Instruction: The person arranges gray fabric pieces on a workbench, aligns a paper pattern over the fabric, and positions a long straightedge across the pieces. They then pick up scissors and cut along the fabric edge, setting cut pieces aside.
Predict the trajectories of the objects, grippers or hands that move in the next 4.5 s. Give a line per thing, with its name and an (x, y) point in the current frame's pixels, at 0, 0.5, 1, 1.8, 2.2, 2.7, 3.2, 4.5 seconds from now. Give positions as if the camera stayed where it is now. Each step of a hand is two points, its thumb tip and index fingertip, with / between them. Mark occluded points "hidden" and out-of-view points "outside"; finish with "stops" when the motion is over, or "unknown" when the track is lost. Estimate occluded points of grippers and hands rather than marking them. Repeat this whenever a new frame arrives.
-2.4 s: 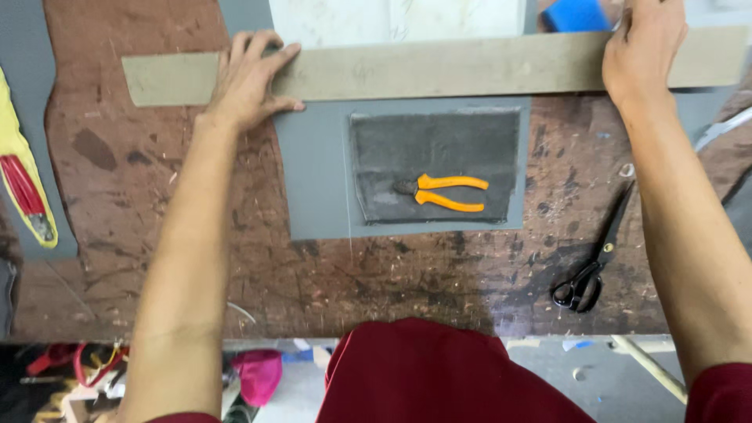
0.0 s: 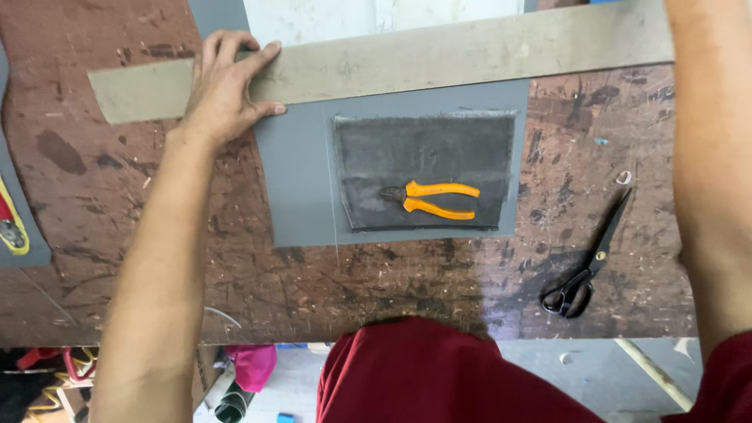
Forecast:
long beige straightedge: (417, 60) (409, 66) (420, 67) (411, 76) (405, 75) (405, 76) (402, 78) (393, 77)
left hand: (283, 120)/(276, 48) (285, 118)/(278, 49) (285, 119)/(278, 51) (286, 121)/(282, 56) (287, 115)/(281, 51) (286, 114)/(281, 56) (320, 93)/(286, 77) (327, 96)/(294, 64)

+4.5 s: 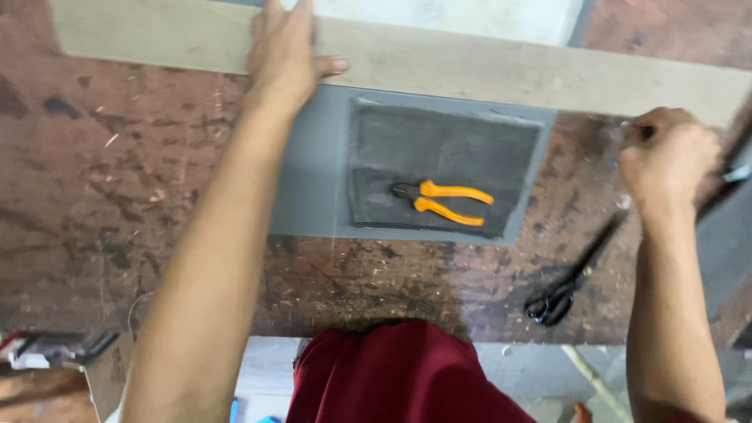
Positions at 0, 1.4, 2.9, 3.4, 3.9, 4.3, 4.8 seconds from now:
black tailor's scissors: (584, 271) (584, 271) (533, 284) (344, 301) (338, 286) (338, 270) (339, 244)
left hand: (341, 71)/(310, 26) outside (277, 197)/(284, 182) (300, 191)/(310, 168) (304, 193)/(314, 170) (301, 199)/(312, 173) (304, 206)/(314, 179)
right hand: (637, 138)/(631, 129) (511, 250)/(527, 239) (512, 310)/(504, 315) (348, 347)/(342, 328) (336, 330)/(335, 310) (335, 313)/(335, 294) (337, 296)/(335, 276)

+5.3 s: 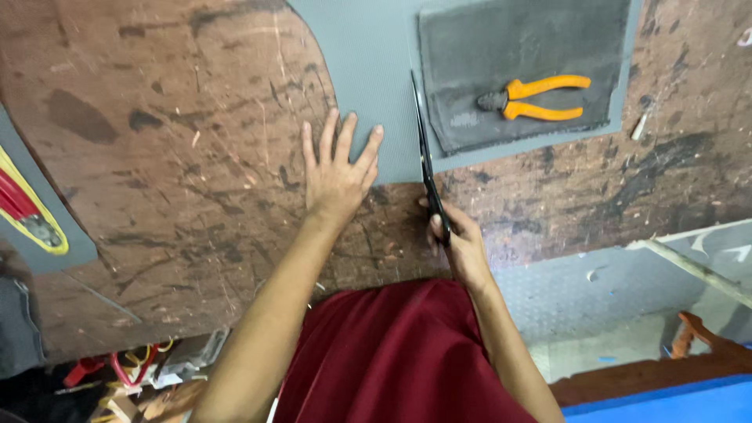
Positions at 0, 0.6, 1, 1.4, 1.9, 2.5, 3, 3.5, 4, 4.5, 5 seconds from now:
black tailor's scissors: (425, 161) (418, 133) (414, 116) (413, 109) (436, 232) (662, 126) outside outside outside outside outside
left hand: (375, 161)/(380, 129) (371, 163)/(376, 131) (373, 162)/(376, 131) (370, 160)/(373, 130) (369, 151)/(375, 122) (600, 61)/outside (601, 68)/outside (608, 67)/outside (611, 65)/outside (568, 48)/outside (542, 45)/outside
right hand: (432, 217)/(423, 203) (424, 195)/(415, 183) (418, 179)/(411, 169) (415, 171)/(409, 159) (445, 272)/(438, 273) (687, 176)/(669, 177) outside outside outside outside outside

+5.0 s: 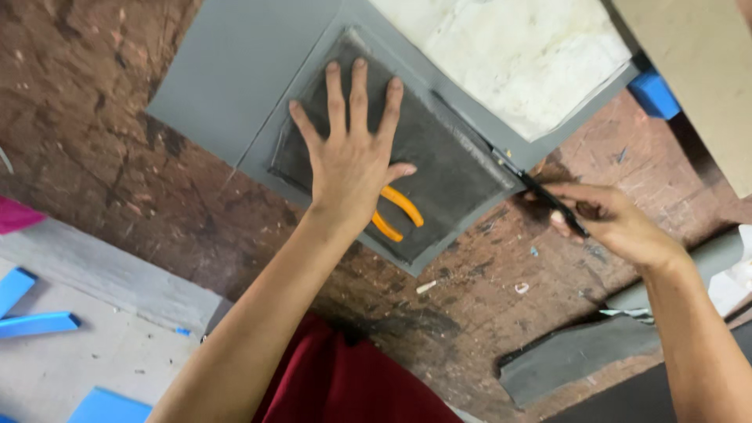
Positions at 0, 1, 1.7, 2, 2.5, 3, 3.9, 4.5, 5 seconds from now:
black tailor's scissors: (508, 163) (454, 111) (428, 92) (460, 134) (480, 307) (461, 349) stops
orange-handled pliers: (378, 203) (378, 203) (378, 203) (378, 203) (378, 203) (378, 203) (309, 289) (287, 194) (159, 106)
worn dark gray rectangular fabric template: (385, 150) (385, 150) (385, 150) (385, 150) (385, 150) (385, 150) (327, 265) (334, 247) (363, 257)
gray fabric rectangle with pale backing: (383, 153) (383, 153) (383, 153) (383, 153) (383, 153) (389, 156) (316, 295) (291, 334) (291, 334)
left hand: (415, 173)/(398, 84) (421, 176)/(384, 84) (414, 169)/(379, 85) (409, 155)/(377, 78) (251, 177)/(247, 152) (255, 145)/(241, 123) (272, 270)/(303, 250) (301, 204)/(294, 154) (208, 139)/(192, 94)
right hand: (547, 222)/(531, 194) (508, 175)/(498, 149) (478, 148)/(473, 128) (503, 181)/(504, 161) (456, 321)/(461, 307) (414, 267)/(439, 256) (343, 292)/(358, 283) (353, 296)/(379, 298) (414, 320)/(412, 320)

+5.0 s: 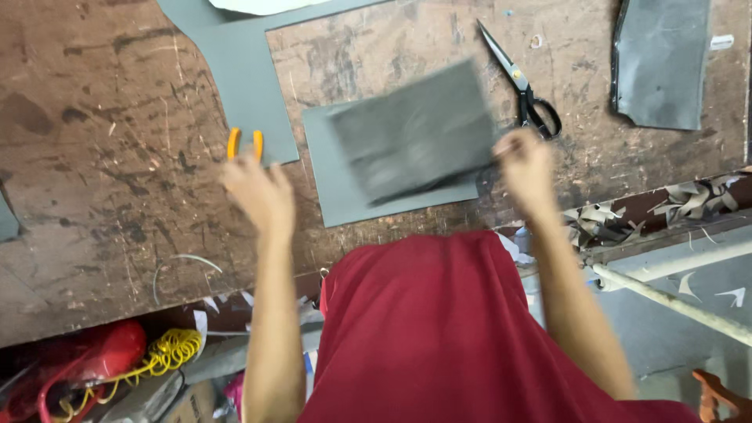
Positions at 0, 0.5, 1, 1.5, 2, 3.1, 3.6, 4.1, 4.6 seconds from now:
orange-handled pliers: (244, 157) (242, 173) stops
worn dark gray rectangular fabric template: (414, 132) (574, 47) (570, 78) stops
gray fabric rectangle with pale backing: (382, 170) (378, 155) (434, 134) (406, 152) (400, 154) (424, 108) (404, 171) (403, 175) (403, 180)
left hand: (281, 168)/(255, 148) (310, 185)/(289, 170) (418, 163)/(413, 126) (400, 197)/(389, 147) (402, 201)/(389, 149) (389, 130)/(386, 105) (361, 208)/(386, 199) (377, 204)/(380, 160) (373, 206)/(380, 162)
right hand: (502, 144)/(501, 146) (597, 119)/(595, 98) (473, 141)/(475, 116) (443, 201)/(443, 169) (443, 205)/(441, 177) (461, 160)/(464, 142) (440, 192)/(446, 163) (446, 200)/(452, 169) (427, 228)/(430, 194)

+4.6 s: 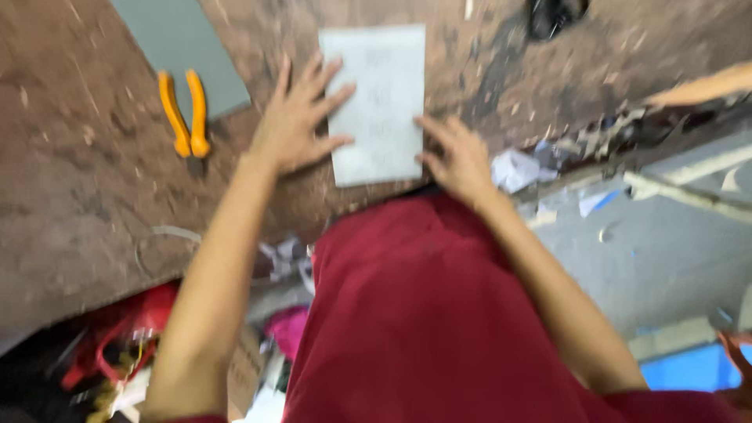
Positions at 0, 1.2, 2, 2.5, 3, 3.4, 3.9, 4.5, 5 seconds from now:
black tailor's scissors: (550, 9) (550, 9) (550, 9) (544, 6) (559, 11) (595, 146) (508, 183) (474, 177) (492, 176)
gray fabric rectangle with pale backing: (375, 106) (371, 106) (375, 97) (376, 102) (382, 106) (388, 99) (390, 104) (386, 110) (388, 104)
left hand: (352, 143)/(352, 86) (353, 141)/(352, 82) (366, 168)/(408, 123) (365, 169)/(413, 118) (368, 168)/(416, 120) (375, 165)/(419, 118) stops
right hand: (420, 159)/(418, 117) (415, 165)/(416, 119) (421, 161)/(420, 120) (540, 21)/outside (557, 8)/outside (651, 146)/(630, 144) (594, 197)/(558, 189) (553, 188)/(530, 175) (569, 186)/(543, 175)

